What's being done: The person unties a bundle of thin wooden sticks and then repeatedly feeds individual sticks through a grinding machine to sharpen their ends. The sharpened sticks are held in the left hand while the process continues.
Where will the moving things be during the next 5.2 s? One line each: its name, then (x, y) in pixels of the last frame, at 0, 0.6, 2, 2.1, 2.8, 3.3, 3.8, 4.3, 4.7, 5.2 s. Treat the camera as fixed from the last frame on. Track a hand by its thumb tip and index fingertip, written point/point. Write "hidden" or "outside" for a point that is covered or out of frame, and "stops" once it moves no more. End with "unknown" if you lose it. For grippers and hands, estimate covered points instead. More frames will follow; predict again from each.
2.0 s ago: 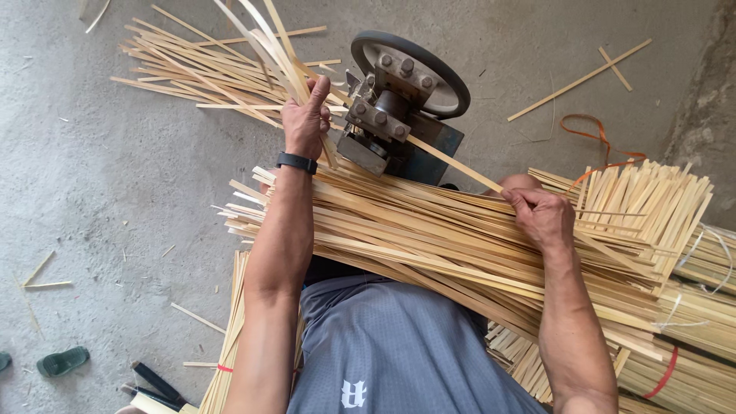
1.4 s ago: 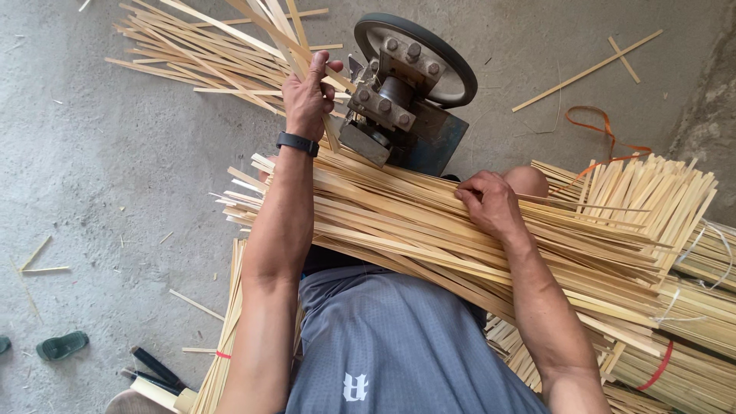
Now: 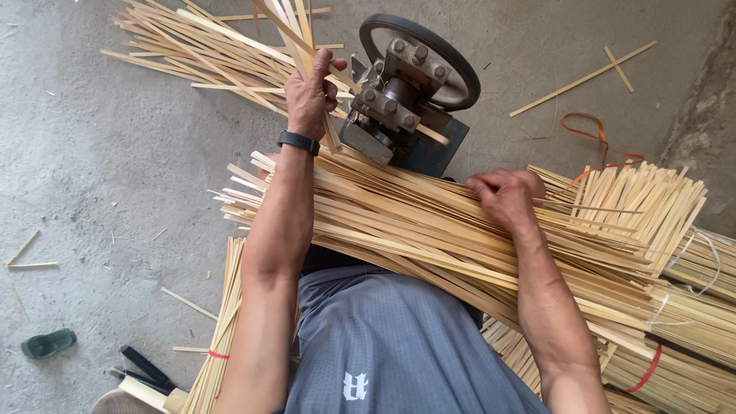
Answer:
bunch of thin pale wooden strips: (301, 52) (258, 50) (282, 57) (282, 56) (269, 60) (292, 59) (304, 51) (261, 48) (277, 55) (304, 60)
thin flat wooden stick: hidden hidden hidden hidden (559, 215) (433, 144) (324, 69) hidden hidden hidden
thin flat wooden stick: hidden hidden hidden hidden hidden hidden hidden (553, 214) (543, 204) (419, 133)
left hand: (322, 53)/(334, 63) (271, 42)/(289, 45) (308, 59)/(314, 70) (304, 59)/(312, 75) (284, 56)/(293, 62) (322, 65)/(322, 71) (325, 54)/(334, 61) (276, 46)/(292, 50) (301, 55)/(308, 60) (326, 58)/(332, 68)
right hand: (469, 183)/(471, 182) (472, 209)/(476, 202) (489, 180)/(491, 183) (477, 184)/(479, 184) (563, 212)/(565, 215) (489, 179)/(490, 179) (461, 191)/(466, 188) (548, 216)/(553, 214) (522, 193)/(530, 192) (481, 178)/(484, 177)

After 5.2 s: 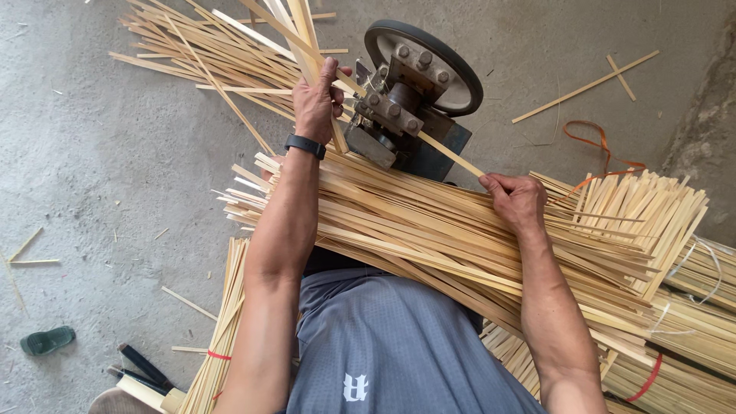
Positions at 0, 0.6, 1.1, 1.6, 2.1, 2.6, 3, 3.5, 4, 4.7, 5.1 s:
bunch of thin pale wooden strips: (308, 60) (280, 49) (278, 56) (306, 63) (286, 61) (250, 58) (277, 61) (291, 61) (295, 60) (286, 58) (302, 61)
thin flat wooden stick: hidden hidden (556, 217) (366, 95) (279, 43) hidden hidden hidden hidden hidden hidden
thin flat wooden stick: hidden hidden hidden hidden hidden (548, 230) (564, 217) (460, 160) hidden hidden hidden
thin flat wooden stick: hidden hidden hidden hidden hidden hidden hidden hidden hidden (577, 222) (474, 167)
left hand: (330, 59)/(336, 68) (298, 45)/(309, 52) (295, 55)/(307, 63) (331, 61)/(332, 71) (306, 55)/(312, 66) (270, 50)/(277, 59) (297, 58)/(304, 71) (321, 62)/(322, 65) (317, 58)/(320, 69) (313, 57)/(315, 63) (334, 64)/(329, 69)
right hand: (482, 180)/(485, 179) (494, 208)/(500, 211) (536, 208)/(547, 208) (482, 178)/(485, 176) (467, 208)/(471, 206) (552, 234)/(547, 229) (562, 219)/(575, 217) (496, 186)/(498, 190) (454, 201)/(459, 196) (566, 216)/(572, 219) (491, 180)/(494, 176)

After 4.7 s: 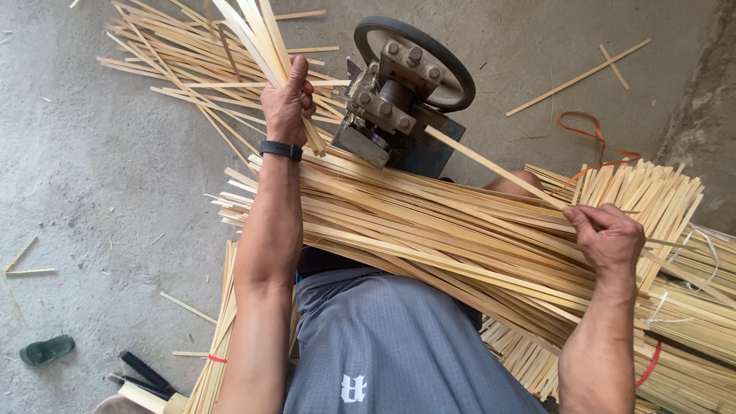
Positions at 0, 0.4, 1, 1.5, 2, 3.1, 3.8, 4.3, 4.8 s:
bunch of thin pale wooden strips: (273, 62) (289, 65) (294, 65) (253, 62) (264, 68) (274, 61) stops
thin flat wooden stick: (573, 213) (468, 163) (296, 58) hidden hidden hidden hidden hidden hidden
thin flat wooden stick: hidden hidden hidden hidden (553, 205) (273, 51) hidden hidden hidden
left hand: (300, 60)/(303, 66) (321, 66)/(317, 71) (315, 60)/(325, 70) (270, 48)/(279, 58) (288, 61)/(293, 70) (293, 53)/(302, 65) (300, 62)/(302, 68) (291, 61)/(301, 71) (291, 63)/(300, 79)
right hand: (562, 207)/(568, 210) (485, 175)/(488, 171) (442, 197)/(445, 192) (464, 210)/(469, 205) (523, 190)/(530, 188) (456, 208)/(459, 206) (479, 173)/(481, 170) (474, 162)/(481, 164) (443, 156)/(449, 152)

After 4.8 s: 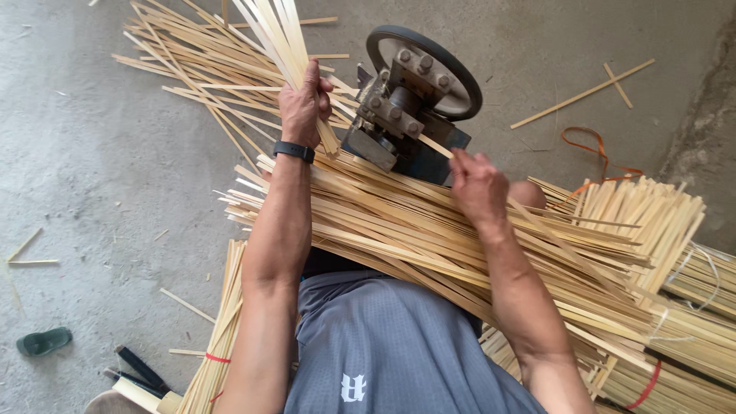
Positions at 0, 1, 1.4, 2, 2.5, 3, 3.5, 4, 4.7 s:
bunch of thin pale wooden strips: (293, 63) (300, 63) (301, 61) (313, 63) (297, 58) (274, 64) (300, 66) (304, 63) (304, 61)
thin flat wooden stick: hidden hidden (574, 221) (421, 135) (292, 42) hidden hidden hidden hidden
thin flat wooden stick: hidden hidden hidden hidden hidden (565, 220) (443, 153) hidden hidden
left hand: (311, 62)/(318, 78) (319, 59)/(324, 72) (323, 61)/(326, 70) (334, 61)/(343, 72) (316, 51)/(326, 63) (296, 57)/(302, 59) (331, 65)/(330, 65) (331, 61)/(332, 63) (335, 60)/(333, 59)
right hand: (455, 162)/(460, 158) (461, 196)/(464, 194) (509, 179)/(514, 183) (470, 167)/(473, 166) (466, 197)/(469, 200) (536, 205)/(546, 205) (488, 183)/(491, 182) (455, 197)/(457, 194) (525, 198)/(532, 197)

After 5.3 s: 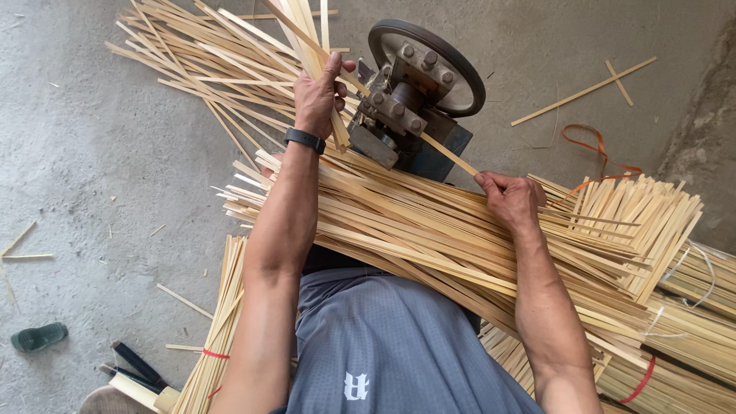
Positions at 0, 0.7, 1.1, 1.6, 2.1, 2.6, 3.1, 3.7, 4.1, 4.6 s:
bunch of thin pale wooden strips: (312, 58) (273, 45) (272, 51) (290, 57) (295, 54) (293, 58) (299, 60) stops
thin flat wooden stick: hidden hidden (566, 217) (558, 221) (561, 212) (556, 220) (539, 193) hidden hidden hidden
thin flat wooden stick: hidden hidden hidden hidden hidden hidden hidden hidden (506, 208) (479, 174)
left hand: (335, 54)/(342, 65) (293, 34)/(299, 44) (290, 44)/(295, 51) (315, 53)/(318, 63) (322, 54)/(322, 56) (320, 60)/(321, 62) (328, 61)/(327, 62) (328, 55)/(329, 68) (326, 53)/(327, 62) (333, 58)/(329, 56)
right hand: (478, 177)/(481, 178) (480, 213)/(490, 213) (541, 206)/(553, 203) (510, 195)/(518, 191) (519, 189)/(527, 186) (507, 191)/(508, 192) (499, 164)/(508, 180) (454, 192)/(458, 193) (493, 203)/(499, 201) (478, 175)/(482, 174)

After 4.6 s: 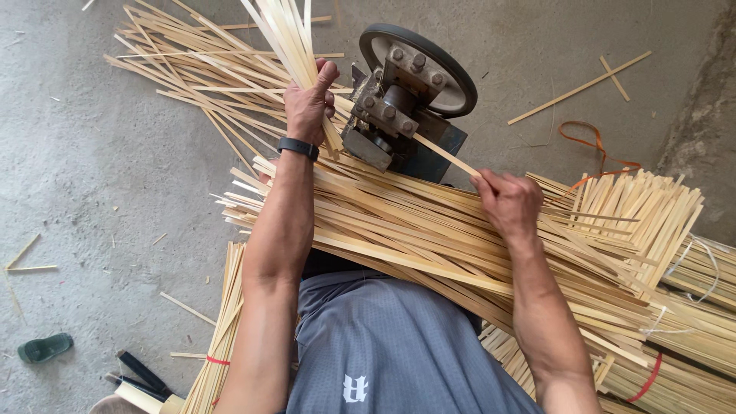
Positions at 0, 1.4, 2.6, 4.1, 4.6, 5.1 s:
bunch of thin pale wooden strips: (300, 64) (262, 49) (260, 66) (142, 112) (153, 167) (271, 108)
left hand: (330, 65)/(326, 63) (284, 47)/(293, 52) (282, 60)/(289, 78) (167, 123)/(167, 134) (143, 162)/(165, 150) (280, 126)/(305, 105)
right hand: (476, 177)/(481, 177) (543, 206)/(550, 199) (451, 201)/(456, 197) (459, 198)/(464, 196) (411, 201)/(413, 186) (322, 129)/(325, 113)

